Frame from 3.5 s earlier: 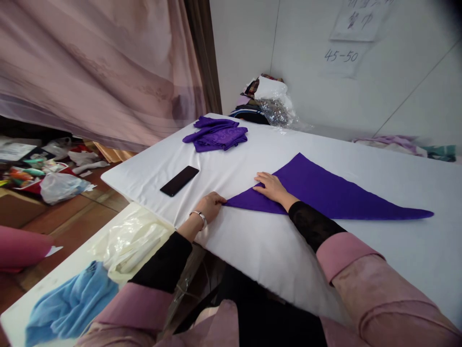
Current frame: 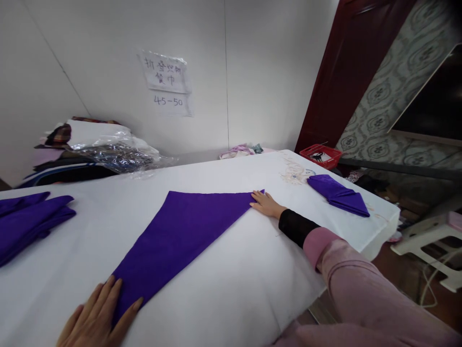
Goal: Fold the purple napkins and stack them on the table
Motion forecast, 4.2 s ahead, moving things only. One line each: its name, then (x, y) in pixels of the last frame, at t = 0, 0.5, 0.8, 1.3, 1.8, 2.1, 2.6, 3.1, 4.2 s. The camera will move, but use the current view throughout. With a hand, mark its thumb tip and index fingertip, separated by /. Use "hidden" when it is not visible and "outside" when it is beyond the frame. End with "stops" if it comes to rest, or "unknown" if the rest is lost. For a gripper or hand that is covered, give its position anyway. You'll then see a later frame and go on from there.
purple napkin: (179, 229) (180, 229) (180, 230) (180, 231) (182, 230) (183, 232) (200, 248) stops
right hand: (250, 204)/(251, 194) (255, 200)/(254, 192) (257, 197)/(256, 190) (241, 213)/(237, 202) (214, 241)/(199, 241) (218, 241)/(203, 240) (224, 280)/(209, 276) (231, 247)/(226, 229) (278, 216)/(284, 220)

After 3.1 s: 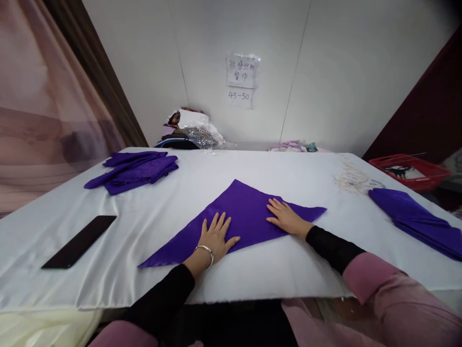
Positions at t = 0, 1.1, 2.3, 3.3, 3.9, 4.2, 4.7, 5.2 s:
purple napkin: (242, 214) (242, 215) (241, 223) (239, 216) (242, 215) (237, 204) (235, 206) (231, 203)
right hand: (267, 219)/(264, 206) (317, 213)/(323, 219) (230, 191)/(234, 183) (304, 211)/(305, 207) (304, 211)/(309, 215) (295, 205)/(297, 208) (258, 223)/(255, 211) (230, 236)/(227, 216)

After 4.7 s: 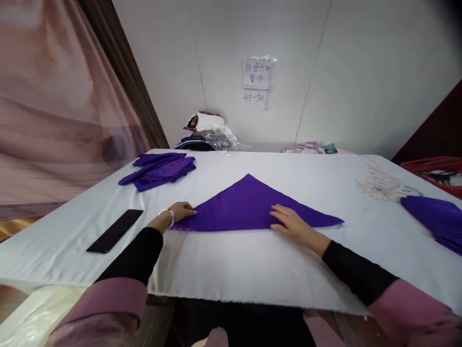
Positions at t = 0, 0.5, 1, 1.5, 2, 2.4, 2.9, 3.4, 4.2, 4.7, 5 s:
purple napkin: (249, 206) (246, 204) (270, 207) (265, 200) (276, 203) (278, 203) (276, 201) (276, 201) (276, 200) (275, 201) (277, 205)
left hand: (197, 212)/(193, 212) (192, 207)/(189, 203) (243, 191)/(243, 179) (261, 218)/(256, 197) (257, 223)/(263, 208) (257, 222)/(265, 212) (260, 222)/(266, 211) (261, 221)/(268, 213) (260, 221)/(266, 214) (258, 221)/(265, 214) (255, 221)/(263, 214)
right hand: (273, 225)/(269, 213) (244, 236)/(241, 216) (231, 204)/(238, 185) (272, 197)/(270, 195) (305, 206)/(303, 203) (315, 211)/(314, 208) (329, 211)/(331, 206) (335, 215)/(334, 209) (342, 222)/(339, 221) (341, 223)/(339, 223) (343, 225)/(340, 227)

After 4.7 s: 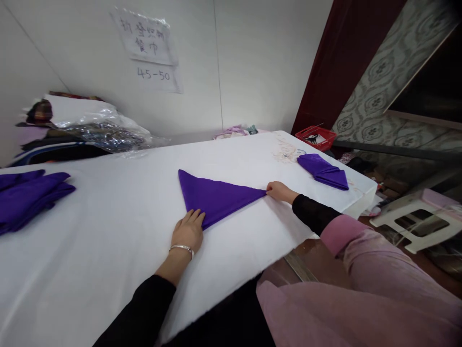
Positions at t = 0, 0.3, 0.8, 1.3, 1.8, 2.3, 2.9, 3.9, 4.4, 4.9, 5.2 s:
purple napkin: (212, 196) (214, 200) (218, 207) (219, 207) (216, 213) (211, 213) (216, 214) (222, 213) (216, 211) stops
left hand: (197, 225)/(204, 214) (194, 227)/(203, 215) (185, 237)/(196, 221) (212, 243)/(206, 222) stops
right hand: (269, 193)/(268, 193) (270, 194)/(268, 196) (276, 209)/(273, 209) (265, 204)/(262, 202) (173, 210)/(176, 194) (176, 196)/(181, 185) (180, 183)/(183, 175) (189, 174)/(194, 176) (190, 172)/(194, 175) stops

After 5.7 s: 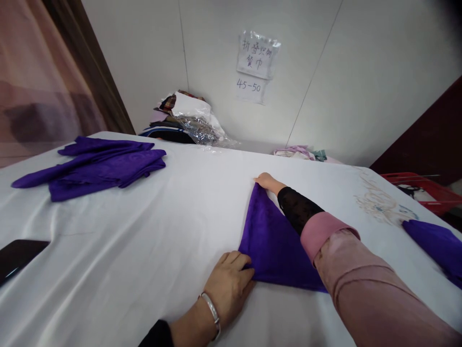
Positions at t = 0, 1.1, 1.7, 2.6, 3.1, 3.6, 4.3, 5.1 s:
left hand: (254, 279)/(257, 279) (256, 280)/(257, 278) (255, 279)/(258, 278) (253, 279)/(257, 274) (253, 278)/(258, 271) (252, 273)/(259, 263) (235, 269)/(256, 256) (241, 265)/(255, 257)
right hand: (253, 180)/(258, 184) (241, 207)/(246, 193) (241, 199)/(246, 188) (261, 210)/(261, 193) (268, 245)/(268, 220) (346, 297)/(327, 273) (362, 288)/(349, 261) (364, 292)/(348, 272)

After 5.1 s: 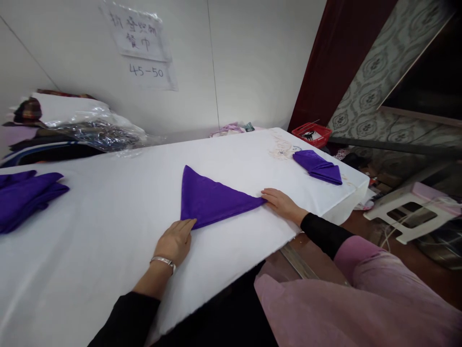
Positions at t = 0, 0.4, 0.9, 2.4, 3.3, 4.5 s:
left hand: (185, 232)/(197, 221) (188, 231)/(197, 222) (224, 218)/(221, 210) (261, 198)/(261, 199) stops
right hand: (267, 203)/(260, 198) (267, 196)/(266, 200) (266, 193)/(269, 198) (264, 196)/(263, 198) (271, 191)/(269, 191) (270, 204)/(267, 205)

